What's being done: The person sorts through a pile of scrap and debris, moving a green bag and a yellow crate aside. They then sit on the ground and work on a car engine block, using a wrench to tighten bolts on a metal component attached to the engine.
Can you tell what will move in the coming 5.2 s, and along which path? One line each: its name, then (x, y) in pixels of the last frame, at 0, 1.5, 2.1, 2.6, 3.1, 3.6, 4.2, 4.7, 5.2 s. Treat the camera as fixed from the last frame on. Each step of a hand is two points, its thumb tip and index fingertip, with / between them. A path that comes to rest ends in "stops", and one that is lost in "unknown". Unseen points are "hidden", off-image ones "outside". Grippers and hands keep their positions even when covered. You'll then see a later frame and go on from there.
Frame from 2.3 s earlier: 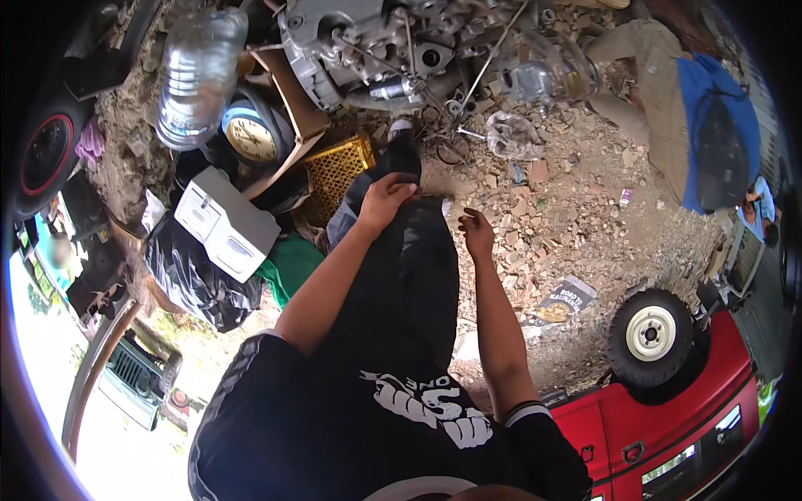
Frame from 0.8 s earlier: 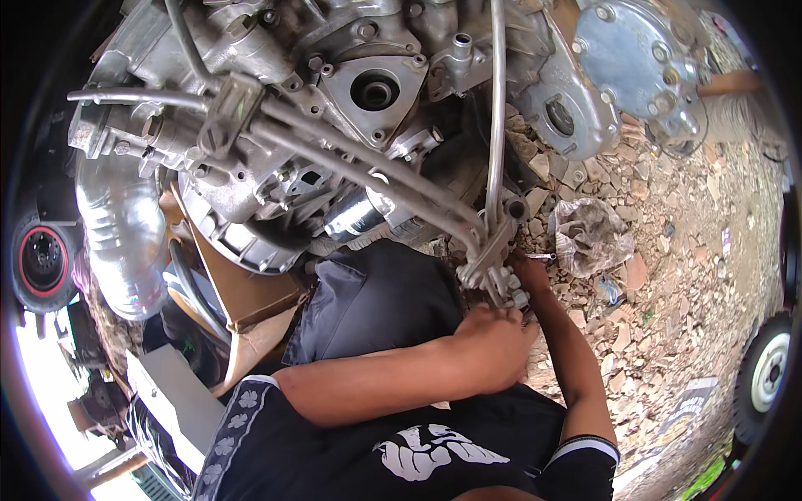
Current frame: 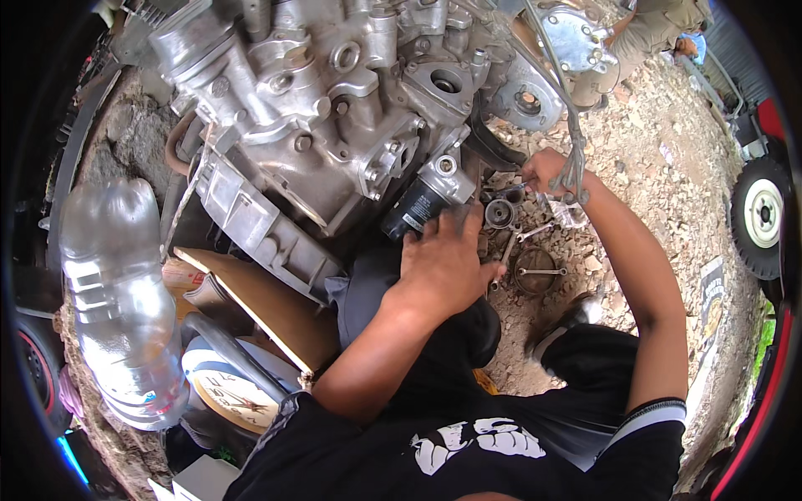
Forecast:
yellow plastic crate: (417, 432) (417, 432) (417, 432) (417, 432) (417, 432) (417, 432) (417, 432) (417, 432) (429, 391)
silver wrench: (535, 232) hidden (510, 168) (506, 206) (589, 296) (660, 252) (549, 360) (474, 369) (421, 300)
left hand: (494, 262)/(464, 205) (531, 191)/(520, 151) (573, 202)/(563, 178) (563, 214)/(556, 179) (541, 308)/(525, 298) outside outside (525, 493)/(517, 493) (537, 435)/(533, 427)
right hand: (530, 185)/(526, 179) (499, 151)/(495, 151) (527, 151)/(523, 144) (498, 207)/(494, 197) (592, 269)/(585, 274) (671, 229)/(670, 236) (534, 445)/(536, 436) (476, 436)/(477, 424) (422, 344)/(393, 320)

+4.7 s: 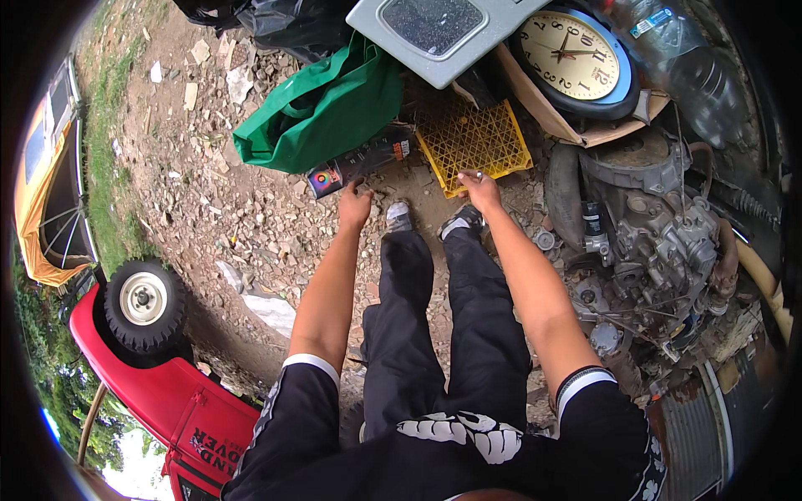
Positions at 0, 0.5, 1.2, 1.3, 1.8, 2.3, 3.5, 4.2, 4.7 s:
yellow plastic crate: (474, 145) (469, 136) (458, 152) stops
green tote bag: (320, 110) (320, 110) (320, 110) (320, 110) (315, 109) (346, 154) (317, 162) (301, 151) (262, 147)
silver wrench: (474, 177) (525, 162) (508, 208) (498, 210) (431, 175) (408, 168) (424, 189) outside hidden
large black garbage bag: (269, 19) (269, 19) (269, 19) (269, 19) (269, 19) (269, 19) (269, 19) outside outside
left hand: (368, 189)/(360, 178) (425, 210)/(422, 205) (427, 204)/(428, 202) (425, 203)/(425, 199) (314, 162)/(283, 137) (370, 242)/(368, 235) (302, 230)/(281, 242) (269, 183)/(269, 170) (213, 55)/(220, 42)
right hand: (458, 174)/(459, 174) (515, 158)/(541, 153) (497, 210)/(509, 202) (489, 214)/(500, 203) (419, 177)/(423, 164) (385, 172)/(408, 147) (406, 191)/(404, 172) outside unknown

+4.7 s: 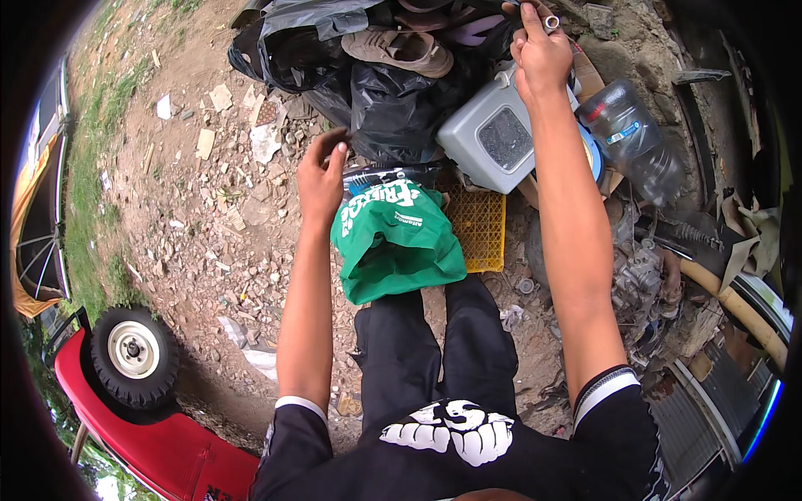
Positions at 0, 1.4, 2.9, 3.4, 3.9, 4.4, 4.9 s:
green tote bag: (395, 240) (389, 225) (377, 219) (383, 230) (365, 229) (302, 194) (266, 170)
silver wrench: (541, 18) (451, 235) (470, 217) (440, 265) (428, 286) (356, 228) (430, 271)
left hand: (342, 144)/(343, 130) (344, 269)/(339, 261) (309, 202)/(303, 200) (395, 286)/(391, 274) (364, 266)/(352, 252) (277, 236)/(278, 228) (255, 165)/(257, 168)
right hand: (520, 7)/outside (438, 234)/(440, 230) (456, 208)/(455, 197) (428, 245)/(427, 248) (420, 250)/(414, 251) (342, 225)/(334, 214) (415, 262)/(410, 260)

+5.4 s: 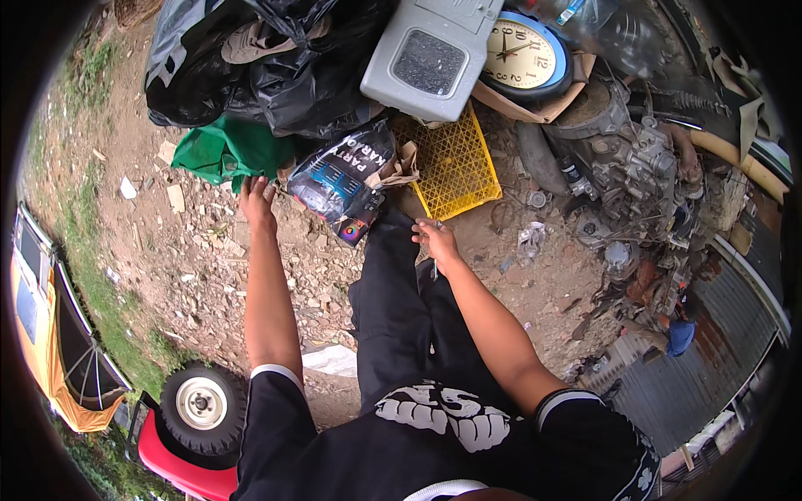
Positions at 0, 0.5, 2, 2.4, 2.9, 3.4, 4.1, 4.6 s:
yellow plastic crate: (449, 163) (449, 163) (456, 186) (499, 212) (598, 106) outside (478, 21) (478, 21)
silver wrench: (436, 227) (462, 246) (492, 226) (550, 256) (638, 206) (557, 61) (477, 189) (390, 174)
left hand: (260, 180)/(246, 176) (362, 245)/(355, 236) (442, 244)/(429, 242) (444, 272)/(444, 268) (515, 211)/(471, 199) (451, 149)/(390, 128) (404, 261)/(402, 261) (392, 277)/(397, 272)
right hand: (422, 223)/(416, 223) (450, 239)/(445, 237) (489, 223)/(495, 217) (541, 255)/(546, 244) (626, 192)/(623, 192) (548, 43)/(544, 40) (465, 194)/(470, 180) (388, 190)/(395, 173)

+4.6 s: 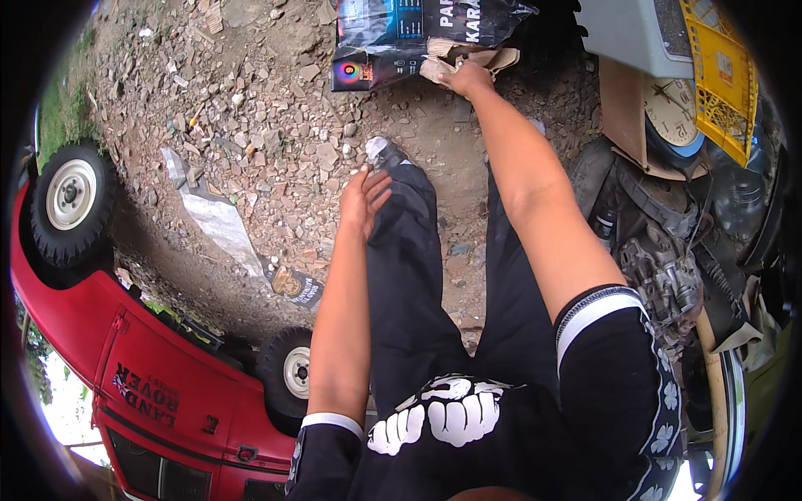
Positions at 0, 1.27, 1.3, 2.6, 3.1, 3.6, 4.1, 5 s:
party karaoke cardboard box: (420, 38) (466, 75) (473, 74) (463, 76) (451, 51) (431, 5) (440, 17) (440, 17)
silver wrench: (459, 65) (540, 138) (549, 143) (531, 137) (486, 107) (446, 83) (578, 169) (735, 131)
left hand: (366, 167)/(372, 167) (447, 108)/(423, 95) (454, 110)/(433, 95) (456, 111)/(455, 90) (407, 86)/(396, 72) (339, 43)/(324, 42) (405, 156)/(406, 150) (443, 198)/(437, 158)
right hand: (443, 76)/(462, 71) (531, 90)/(532, 103) (533, 94)/(532, 105) (538, 94)/(540, 100) (501, 62)/(500, 68) (465, 34)/(466, 43) (585, 128)/(577, 125) (753, 107)/(746, 97)

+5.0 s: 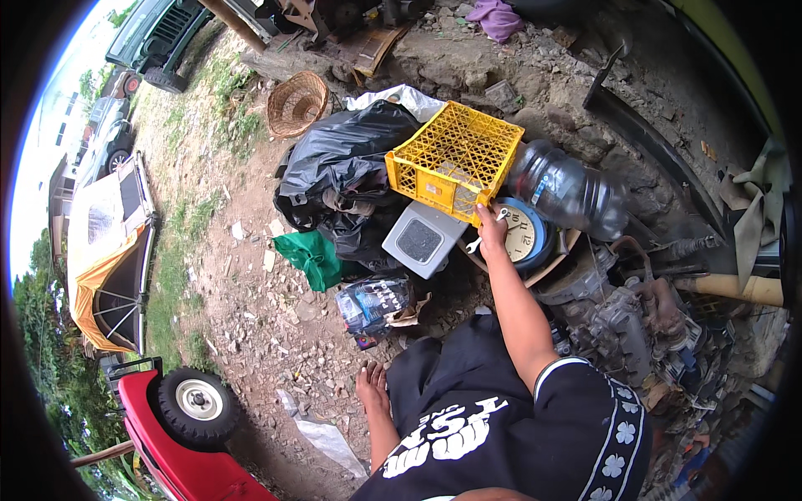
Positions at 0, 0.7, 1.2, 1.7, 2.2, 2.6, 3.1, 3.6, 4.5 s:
silver wrench: (487, 232) (556, 347) (517, 362) (544, 316) (464, 290) (423, 319) (489, 383) (532, 386) (557, 400)
left hand: (362, 369)/(365, 361) (331, 332)/(337, 328) (392, 306)/(400, 301) (431, 299)/(437, 293) (368, 311)/(374, 303) (334, 322)/(340, 316) (393, 337)/(399, 331) (470, 344)/(473, 337) (503, 335)/(506, 331)
right hand: (476, 207)/(481, 200) (527, 329)/(520, 332) (516, 348)/(505, 343) (544, 306)/(532, 309) (456, 287)/(451, 287) (415, 316)/(412, 315) (486, 371)/(479, 366) (528, 380)/(523, 377) (556, 392)/(555, 388)

